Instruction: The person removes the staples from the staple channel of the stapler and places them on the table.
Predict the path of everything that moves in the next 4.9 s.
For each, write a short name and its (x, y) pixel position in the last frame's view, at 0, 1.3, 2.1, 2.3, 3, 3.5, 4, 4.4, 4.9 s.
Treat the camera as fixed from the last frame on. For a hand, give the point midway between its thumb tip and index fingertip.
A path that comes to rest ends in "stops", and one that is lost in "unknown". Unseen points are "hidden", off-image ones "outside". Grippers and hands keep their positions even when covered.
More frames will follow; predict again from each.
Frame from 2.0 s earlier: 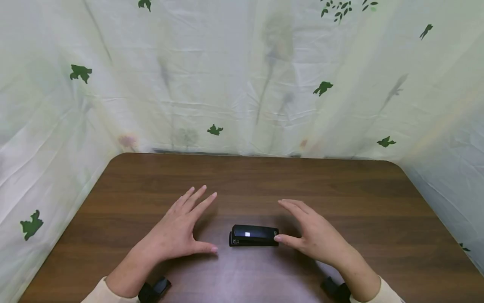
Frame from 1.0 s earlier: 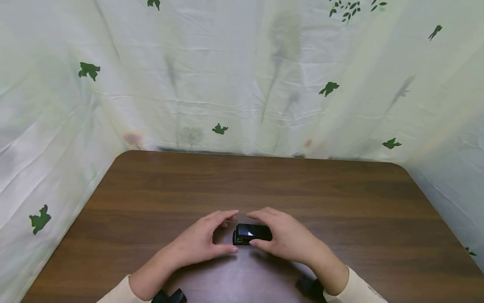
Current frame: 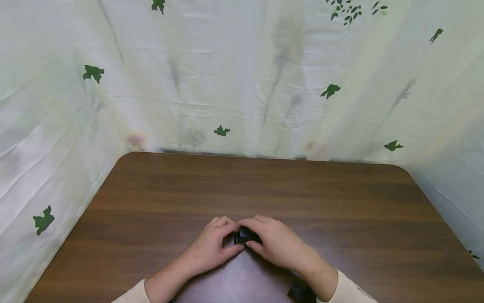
black stapler: (250, 236) (254, 234) (258, 233) (259, 234) (261, 239) (265, 238) (268, 239) stops
right hand: (235, 234) (240, 234) (247, 228) (249, 226) (257, 226) (264, 226) (271, 226) (276, 225) (279, 225)

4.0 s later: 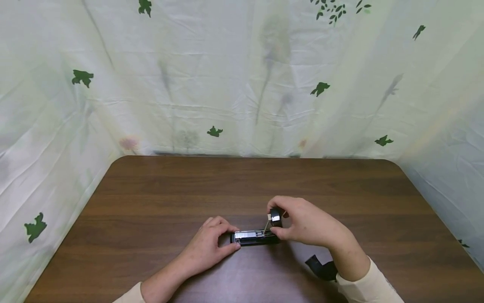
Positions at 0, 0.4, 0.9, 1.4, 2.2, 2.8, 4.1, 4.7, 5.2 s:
black stapler: (262, 237) (262, 236) (263, 236) (266, 235) (268, 235) (270, 235) stops
right hand: (263, 224) (268, 223) (272, 223) (277, 221) (284, 221) (289, 222) (298, 228) (297, 226) (288, 221)

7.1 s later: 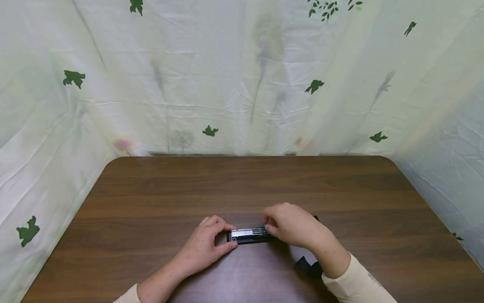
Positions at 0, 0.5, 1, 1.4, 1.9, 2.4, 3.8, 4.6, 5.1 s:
black stapler: (264, 235) (262, 235) (261, 236) (259, 236) (259, 236) hidden hidden (248, 238) (246, 239)
right hand: (259, 227) (257, 227) (257, 229) (255, 229) (254, 229) (251, 232) (249, 235) (246, 235) (243, 235)

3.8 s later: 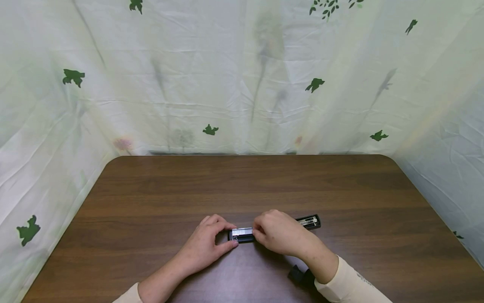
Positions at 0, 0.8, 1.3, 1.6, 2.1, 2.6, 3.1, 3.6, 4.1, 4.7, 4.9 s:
silver staple strip: (247, 231) (247, 231) (247, 231) (247, 231) (245, 231) (244, 230) (243, 230) (248, 230) (250, 241) (254, 251) (254, 251)
right hand: (249, 234) (246, 234) (243, 234) (243, 233) (243, 233) (242, 232) (242, 237) (247, 232) (250, 241) (253, 247) (248, 236)

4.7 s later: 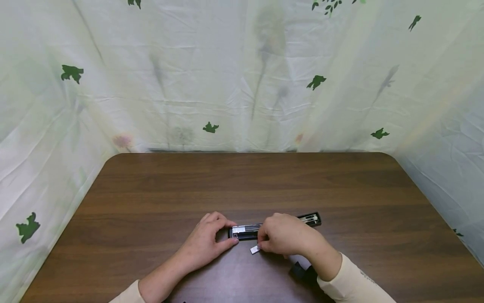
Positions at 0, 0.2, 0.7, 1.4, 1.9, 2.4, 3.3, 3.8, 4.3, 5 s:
black stapler: (255, 232) (251, 234) (252, 234) (249, 234) (247, 236) (244, 236) (242, 237) (297, 222) stops
right hand: (254, 245) (249, 234) (249, 231) (246, 229) (244, 229) (240, 232) (236, 230) stops

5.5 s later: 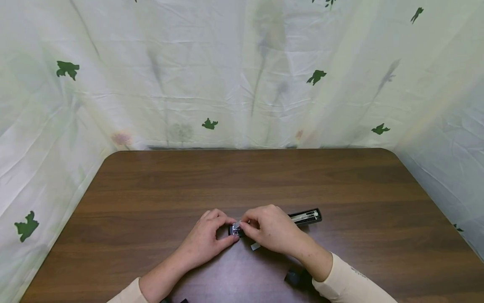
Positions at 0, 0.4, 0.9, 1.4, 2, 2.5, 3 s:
silver staple strip: (237, 226) (234, 228) (234, 235) (235, 240) (235, 243) (238, 247) (240, 245)
right hand: (234, 226) (232, 230) (232, 234) (232, 240) (232, 242) (234, 245) (237, 241)

